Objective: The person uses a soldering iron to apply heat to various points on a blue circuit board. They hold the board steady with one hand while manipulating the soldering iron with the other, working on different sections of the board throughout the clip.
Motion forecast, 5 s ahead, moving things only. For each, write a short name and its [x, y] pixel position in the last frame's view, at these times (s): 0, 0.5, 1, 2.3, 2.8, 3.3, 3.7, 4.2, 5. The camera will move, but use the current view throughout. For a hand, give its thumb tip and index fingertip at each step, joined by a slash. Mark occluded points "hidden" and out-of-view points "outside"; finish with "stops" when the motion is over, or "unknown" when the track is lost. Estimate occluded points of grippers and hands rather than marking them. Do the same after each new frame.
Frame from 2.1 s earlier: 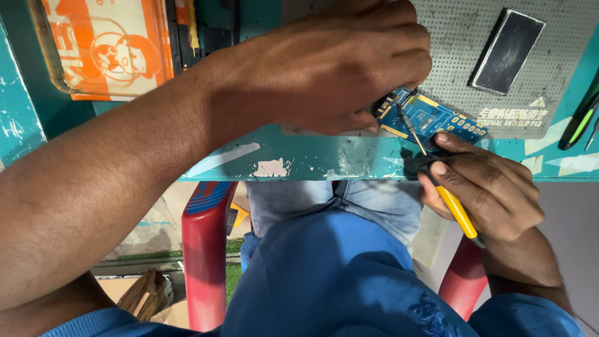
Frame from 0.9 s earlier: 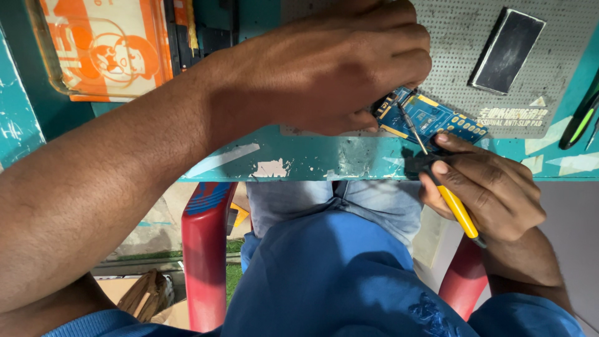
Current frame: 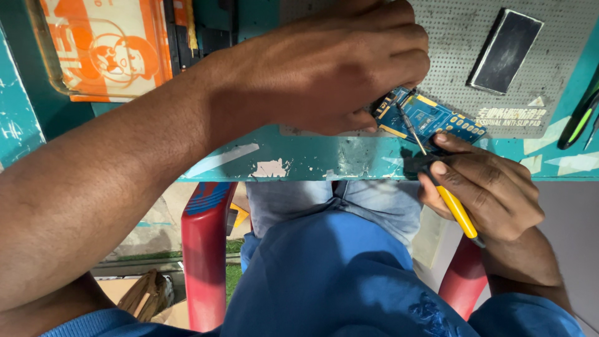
yellow-handled soldering iron: [446, 194] [446, 194] [446, 194] [449, 190] [450, 189] [450, 190] [460, 192] [461, 196] [466, 198]
blue circuit board: [428, 119] [428, 120] [427, 120] [427, 120] [427, 120] [427, 121] [427, 121] [429, 124] [424, 133]
left hand: [366, 132]/[397, 85] [367, 133]/[395, 85] [367, 134]/[395, 86] [365, 134]/[396, 86] [363, 133]/[393, 88] [361, 135]/[389, 90] [361, 139]/[376, 85] [379, 92]/[391, 93] [377, 111]/[389, 111]
right hand: [411, 171]/[435, 163] [411, 169]/[435, 163] [414, 171]/[435, 164] [420, 168]/[443, 160] [422, 167]/[444, 157] [423, 166]/[445, 157] [437, 168]/[456, 164] [434, 176]/[455, 168] [436, 178]/[461, 178]

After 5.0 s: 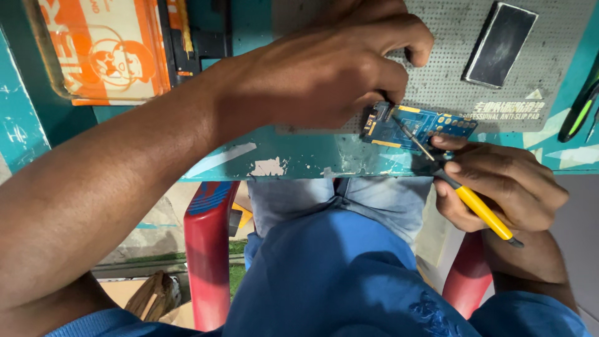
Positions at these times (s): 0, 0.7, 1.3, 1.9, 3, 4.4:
yellow-handled soldering iron: [462, 191] [464, 186] [458, 182] [456, 181] [454, 180] [451, 181]
left hand: [371, 108]/[383, 107] [378, 106]/[386, 95] [385, 111]/[379, 95] [383, 104]/[380, 93] [391, 108]/[397, 98] [396, 117]/[392, 106]
right hand: [433, 173]/[457, 171] [436, 165]/[461, 163] [433, 162]/[456, 163] [430, 161]/[450, 163] [429, 165]/[448, 163] [427, 166]/[445, 165]

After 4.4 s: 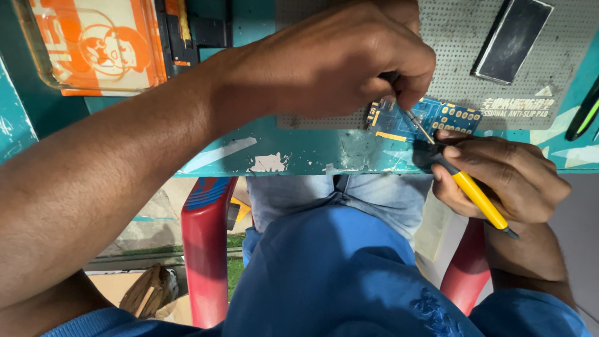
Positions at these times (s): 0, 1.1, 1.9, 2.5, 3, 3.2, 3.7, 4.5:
left hand: [408, 108]/[404, 95] [386, 96]/[396, 93] [382, 88]/[394, 94] [385, 88]/[394, 90] [383, 89]/[391, 92] [378, 88]/[385, 97] [379, 105]/[383, 108] [388, 76]/[397, 69]
right hand: [435, 161]/[455, 160] [437, 161]/[456, 159] [434, 158]/[454, 158] [433, 158]/[453, 157] [434, 158]/[455, 157] [433, 157]/[455, 159] [433, 159]/[455, 159] [434, 154]/[460, 148]

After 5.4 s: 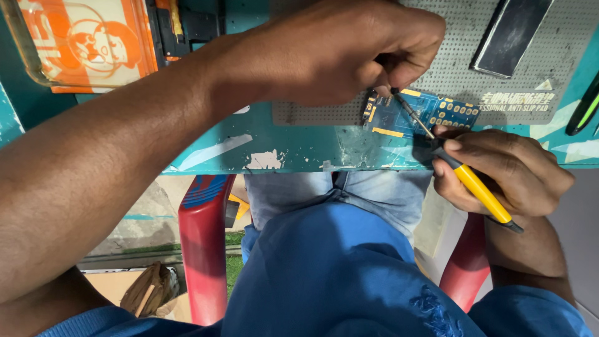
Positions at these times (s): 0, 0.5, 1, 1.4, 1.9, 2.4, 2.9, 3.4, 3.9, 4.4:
left hand: [382, 76]/[386, 74] [380, 80]/[381, 76] [387, 81]/[389, 77] [376, 78]/[384, 74] [379, 74]/[390, 73] [376, 76]/[387, 75] [383, 83]/[387, 76] [384, 83]/[397, 75] [376, 99]/[388, 91] [365, 111]/[380, 96]
right hand: [432, 151]/[456, 148] [433, 150]/[456, 149] [431, 151]/[456, 149] [432, 150]/[457, 149] [433, 155]/[453, 149] [430, 150]/[454, 148] [433, 153]/[455, 149] [432, 143]/[457, 134] [431, 144]/[454, 135] [436, 152]/[463, 143]

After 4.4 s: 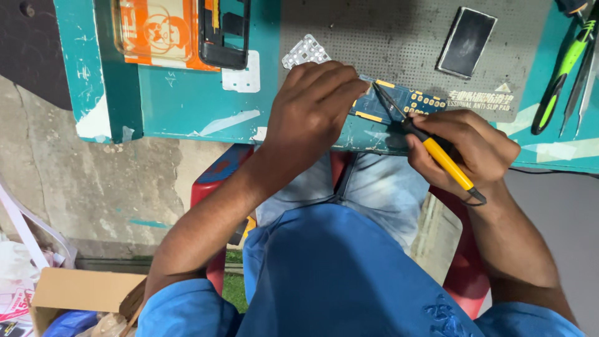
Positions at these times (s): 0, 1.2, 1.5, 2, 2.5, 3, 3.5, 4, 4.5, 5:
left hand: [352, 100]/[361, 85] [351, 102]/[364, 82] [353, 102]/[364, 84] [355, 99]/[366, 85] [355, 101]/[364, 88] [354, 105]/[361, 93] [354, 106]/[361, 94] [353, 116]/[359, 104] [352, 71]/[357, 54] [347, 48]/[362, 19]

